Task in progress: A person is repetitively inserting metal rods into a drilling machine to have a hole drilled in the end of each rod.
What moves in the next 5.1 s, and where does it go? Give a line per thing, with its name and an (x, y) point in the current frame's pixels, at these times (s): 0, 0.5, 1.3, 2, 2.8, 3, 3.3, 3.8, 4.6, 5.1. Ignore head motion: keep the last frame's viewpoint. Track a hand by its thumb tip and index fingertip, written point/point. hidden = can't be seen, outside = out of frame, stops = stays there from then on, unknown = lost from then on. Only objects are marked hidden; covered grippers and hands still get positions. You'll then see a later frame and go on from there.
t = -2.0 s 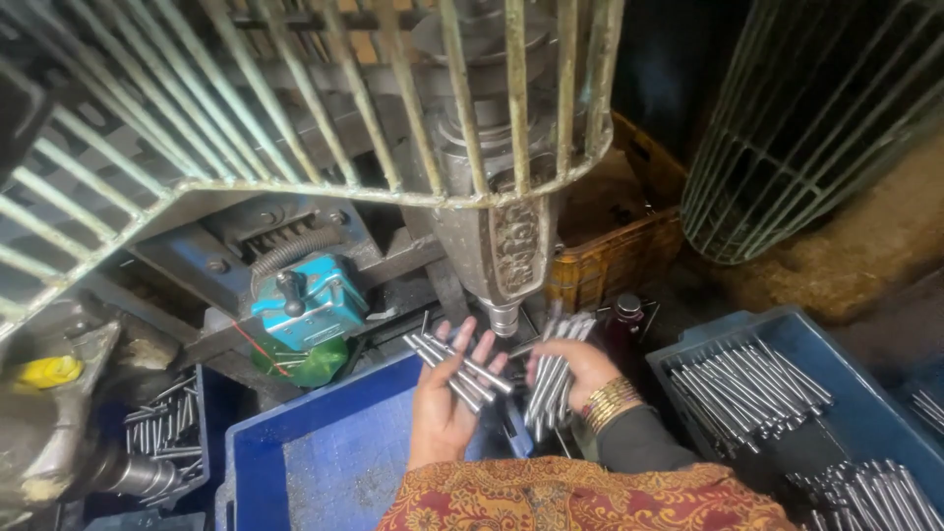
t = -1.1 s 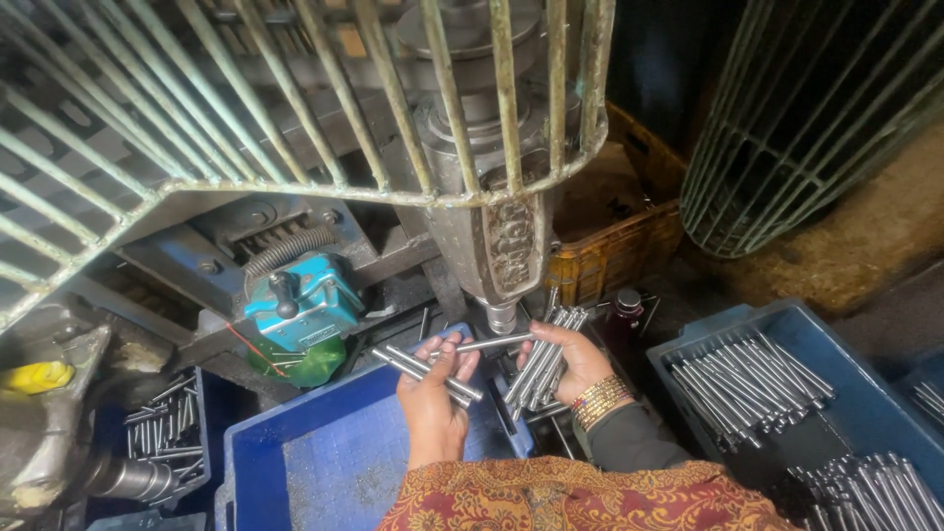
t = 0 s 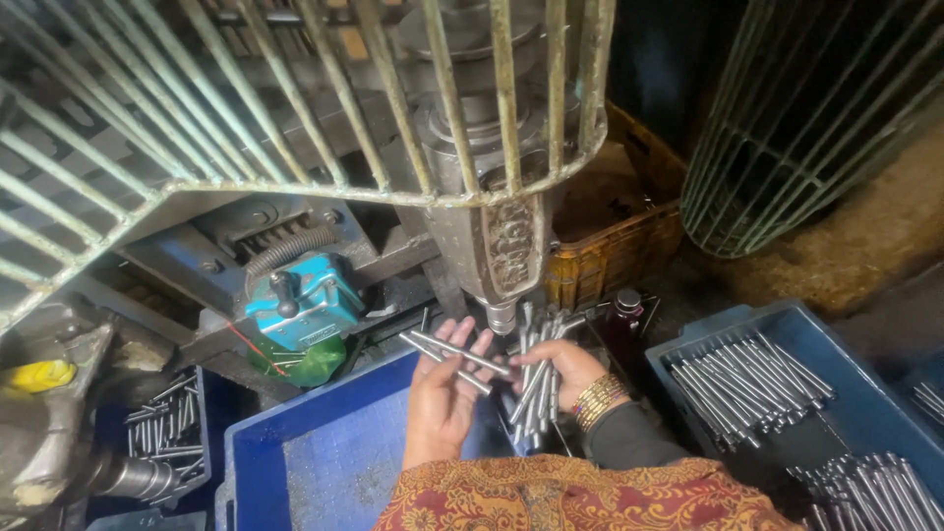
bundle of steel rods: (538, 378) (543, 366) (542, 361) (542, 359) (532, 368) (537, 362) (541, 361) (544, 355) (562, 405) outside
steel rod: (460, 354) (482, 345) (483, 348) (487, 347) hidden hidden hidden hidden hidden hidden
steel rod: (445, 363) (437, 379) (440, 384) (441, 383) (460, 352) (469, 355) (473, 349) (480, 349) hidden hidden
left hand: (461, 354)/(454, 322) (458, 350)/(451, 342) (446, 345)/(450, 354) (441, 345)/(449, 352) (469, 349)/(461, 337) (480, 351)/(472, 346) (467, 347)/(460, 343) (465, 343)/(464, 348) (501, 366)/(516, 352) (622, 521)/(620, 505)
right hand: (516, 360)/(517, 361) (531, 334)/(536, 333) (530, 329)/(533, 330) (534, 325)/(541, 330) (520, 337)/(508, 343) (517, 340)/(518, 340) (522, 335)/(525, 334) (527, 328)/(532, 329) (533, 372)/(543, 344) outside/(633, 424)

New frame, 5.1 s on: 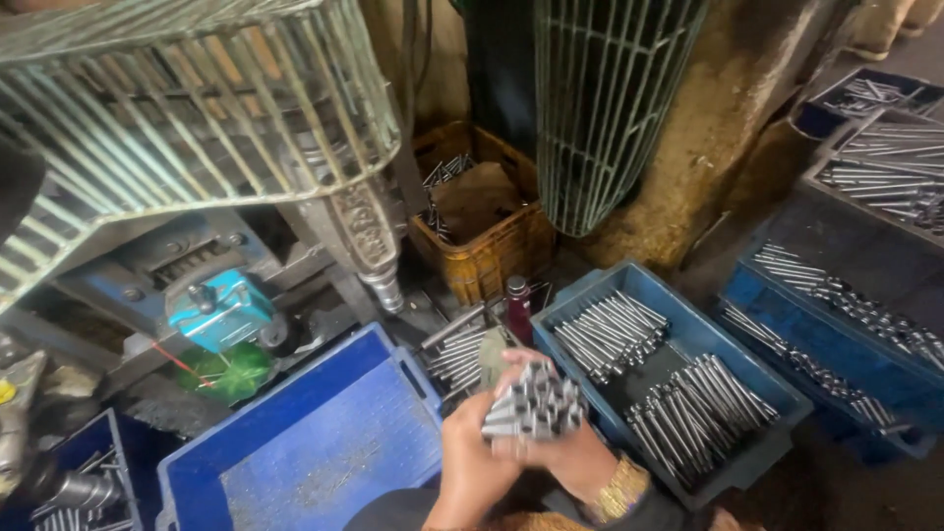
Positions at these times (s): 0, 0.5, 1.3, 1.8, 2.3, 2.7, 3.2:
bundle of steel rods: (534, 406) (632, 449) (624, 327) stops
grey-green cloth rag: (496, 358) (496, 358) (496, 358) (496, 358) (496, 358) (506, 359) (562, 367)
left hand: (510, 437)/(507, 426) (626, 423)/(685, 382) (399, 452)/(374, 397) (369, 473)/(349, 420) (357, 514)/(324, 439) (428, 356)/(453, 352) (489, 383)/(507, 341)
right hand: (492, 449)/(503, 360) (624, 497)/(615, 496) (648, 349)/(638, 318) (683, 327)/(674, 345) (562, 410)/(557, 376) (531, 406)/(521, 394) (502, 389)/(529, 354)

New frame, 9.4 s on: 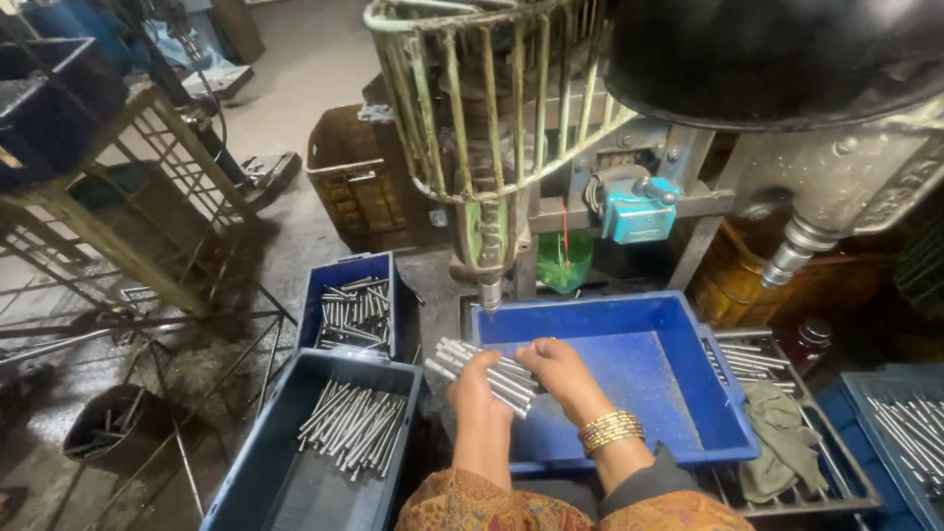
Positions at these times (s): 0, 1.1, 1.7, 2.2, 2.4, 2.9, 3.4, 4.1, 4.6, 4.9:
bundle of steel rods: (484, 375) (468, 353) (471, 361) (465, 354) (468, 357) (461, 348) (463, 347) (463, 355) (461, 351) (462, 346)
left hand: (502, 348)/(478, 357) (490, 338)/(466, 338) (487, 343)/(461, 349) (495, 331)/(469, 335) (486, 336)/(468, 336) (487, 319)/(459, 329) (495, 322)/(472, 326) (490, 324)/(462, 332) stops
right hand: (516, 353)/(516, 355) (516, 343)/(522, 361) (518, 355)/(523, 358) (512, 347)/(514, 343) (515, 356)/(511, 350) (513, 355)/(520, 331) (519, 355)/(521, 346) (519, 359)/(517, 347) (511, 348)/(514, 347) (521, 344)/(524, 348)

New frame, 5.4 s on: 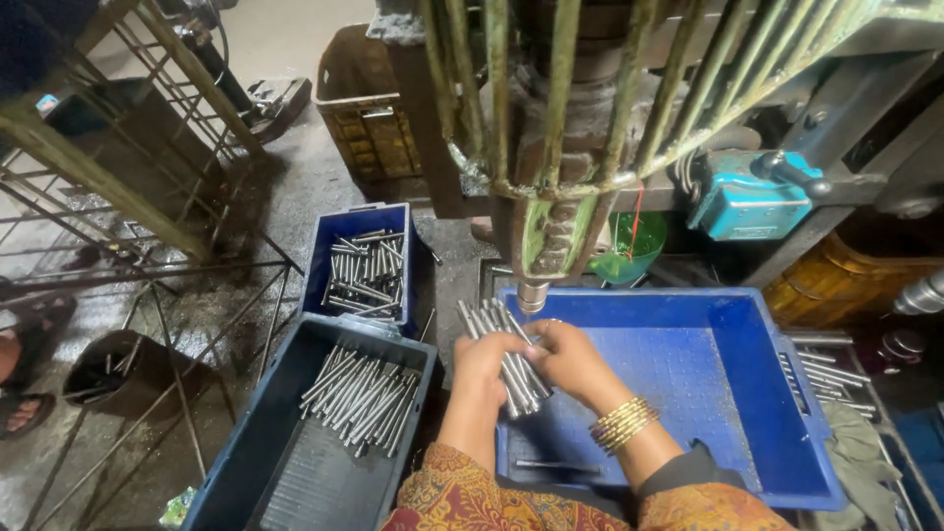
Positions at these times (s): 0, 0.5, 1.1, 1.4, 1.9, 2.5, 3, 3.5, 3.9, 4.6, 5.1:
bundle of steel rods: (504, 355) (492, 345) (491, 346) (486, 339) (482, 343) (479, 349) (487, 350) (489, 348) (490, 343) (485, 339) (482, 338)
steel rod: (519, 330) (555, 329) (560, 326) (558, 318) (541, 334) (572, 431) stops
left hand: (539, 341)/(488, 334) (531, 327)/(487, 327) (527, 319)/(495, 313) (522, 313)/(493, 302) (516, 323)/(484, 318) (510, 330)/(476, 328) (522, 322)/(489, 326) (532, 318)/(491, 320) (531, 307)/(493, 313) (525, 303)/(490, 306) (518, 310)/(480, 317)
right hand: (530, 348)/(527, 332) (544, 342)/(546, 355) (547, 349)/(554, 349) (541, 344)/(543, 336) (542, 347)/(543, 340) (550, 368)/(543, 364) (543, 346)/(544, 340) (543, 346)/(546, 340) (551, 344)/(550, 338) (540, 341)/(541, 333) (543, 340)/(559, 297)

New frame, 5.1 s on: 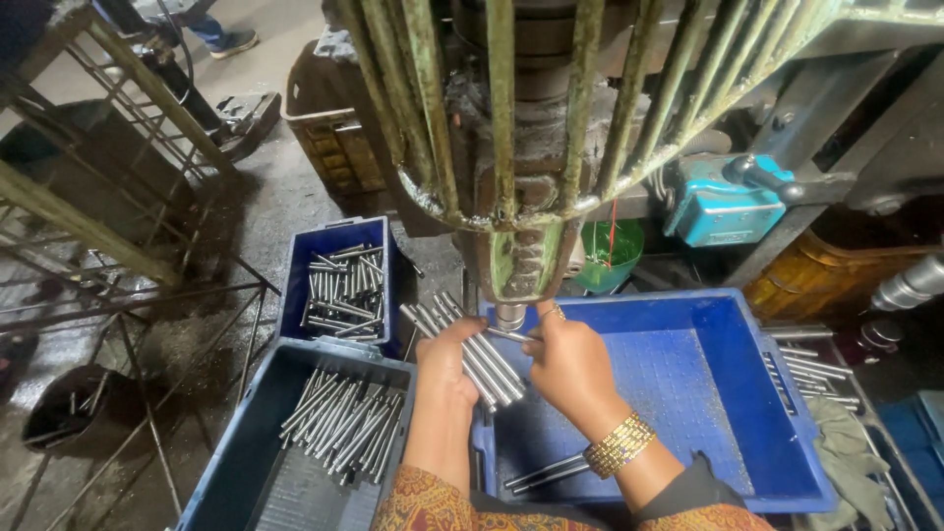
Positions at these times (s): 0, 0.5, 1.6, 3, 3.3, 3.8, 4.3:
bundle of steel rods: (466, 350) (487, 368) (472, 358) (490, 373) (477, 367) stops
steel rod: (513, 336) (542, 443) stops
steel rod: hidden (511, 344) (521, 345) hidden (571, 456) stops
steel rod: hidden hidden hidden (502, 367) (524, 345) stops
left hand: (501, 320)/(464, 327) (502, 337)/(459, 349) (503, 335)/(480, 335) (503, 334)/(463, 344) (512, 333)/(470, 334) (502, 327)/(446, 336) (522, 322)/(472, 329)
right hand: (529, 349)/(544, 304) (518, 359)/(516, 348) (529, 355)/(532, 346) (509, 369)/(508, 370) (530, 363)/(528, 352) (532, 353)/(536, 355) (534, 349)/(538, 355)

